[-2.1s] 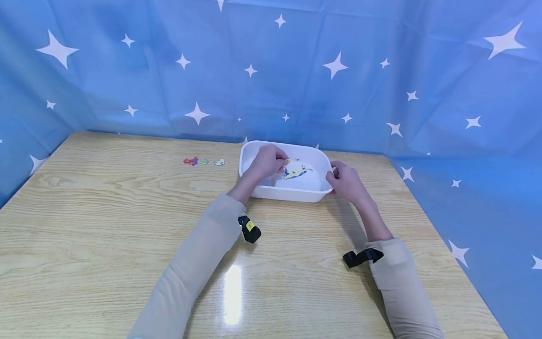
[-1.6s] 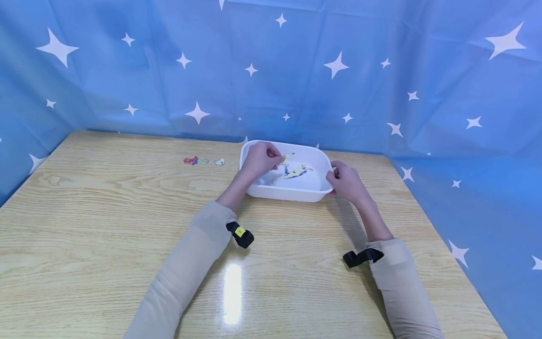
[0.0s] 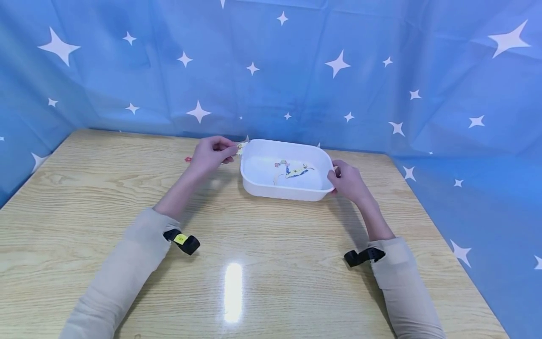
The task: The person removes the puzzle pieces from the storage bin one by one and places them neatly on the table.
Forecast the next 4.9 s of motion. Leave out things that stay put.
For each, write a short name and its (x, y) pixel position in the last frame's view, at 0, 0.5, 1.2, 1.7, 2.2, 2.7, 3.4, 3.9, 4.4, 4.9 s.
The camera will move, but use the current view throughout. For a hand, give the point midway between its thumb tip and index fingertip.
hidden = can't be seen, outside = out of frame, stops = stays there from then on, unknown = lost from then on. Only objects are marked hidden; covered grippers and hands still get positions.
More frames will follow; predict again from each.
cream-yellow puzzle piece: (240, 148) (215, 150) (187, 153) (177, 158) stops
left hand: (243, 148) (217, 150) (188, 153) (179, 159) (178, 159) (178, 156) (194, 146) (217, 143) (245, 148) (267, 151)

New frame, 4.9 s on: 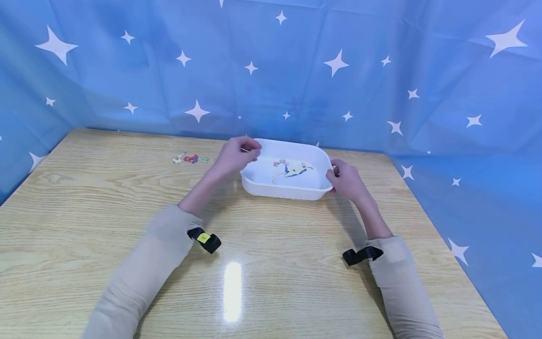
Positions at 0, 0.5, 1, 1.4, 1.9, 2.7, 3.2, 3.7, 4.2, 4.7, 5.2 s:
gray-pink puzzle piece: (276, 164) (276, 164) (276, 164) (276, 164) (277, 165) (284, 161) (287, 152) (283, 149) (268, 146) (241, 147) (212, 148)
left hand: (266, 150) (282, 153) (284, 154) (284, 159) (283, 167) (291, 165) (293, 153) (290, 150) (273, 147) (246, 146) (216, 147)

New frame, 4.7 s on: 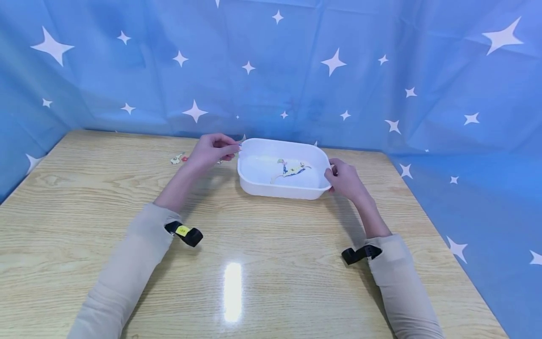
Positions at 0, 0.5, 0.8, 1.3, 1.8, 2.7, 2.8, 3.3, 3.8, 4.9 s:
gray-pink puzzle piece: (239, 147) (209, 148) (192, 147) (172, 148) (166, 156) stops
left hand: (244, 146) (214, 147) (195, 147) (178, 149) (171, 156) (177, 150) (181, 149) (206, 146) (239, 146) (282, 151)

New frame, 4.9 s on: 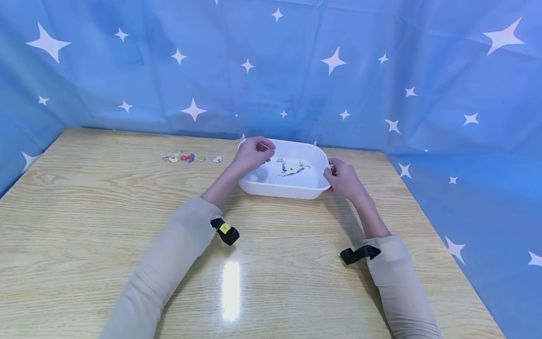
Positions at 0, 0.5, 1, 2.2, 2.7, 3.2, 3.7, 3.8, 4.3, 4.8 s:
light green puzzle piece: (279, 160) (279, 160) (279, 160) (279, 166) (281, 166) (282, 161) (275, 156) (272, 155) (255, 151) (229, 150)
left hand: (281, 150) (287, 152) (287, 160) (285, 167) (288, 162) (288, 157) (279, 153) (276, 153) (259, 149) (233, 147)

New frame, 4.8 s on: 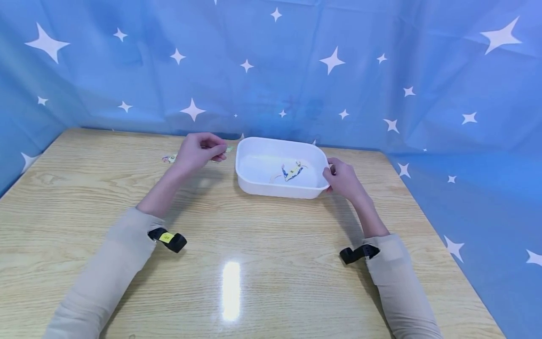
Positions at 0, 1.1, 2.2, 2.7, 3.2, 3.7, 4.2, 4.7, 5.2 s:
light green puzzle piece: (229, 150) (162, 153) (154, 158) stops
left hand: (232, 146) (164, 150) (154, 156) (158, 149) (186, 145) (218, 147) (252, 153) (277, 159) (286, 163)

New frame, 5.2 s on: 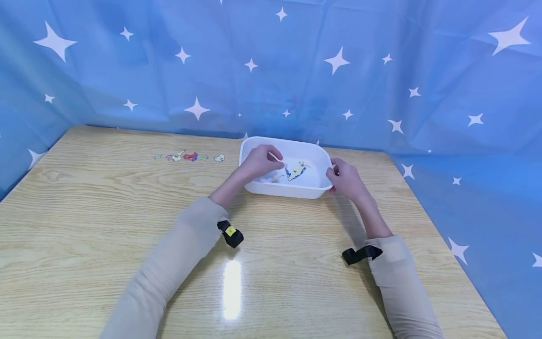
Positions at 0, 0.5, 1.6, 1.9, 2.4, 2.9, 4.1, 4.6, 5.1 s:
pink and purple puzzle piece: (279, 177) (279, 177) (281, 172) (285, 170) (286, 164) (284, 155) (226, 149) (214, 161) (213, 173)
left hand: (289, 163) (288, 172) (292, 167) (293, 167) (292, 164) (290, 158) (232, 153) (221, 164) (218, 172)

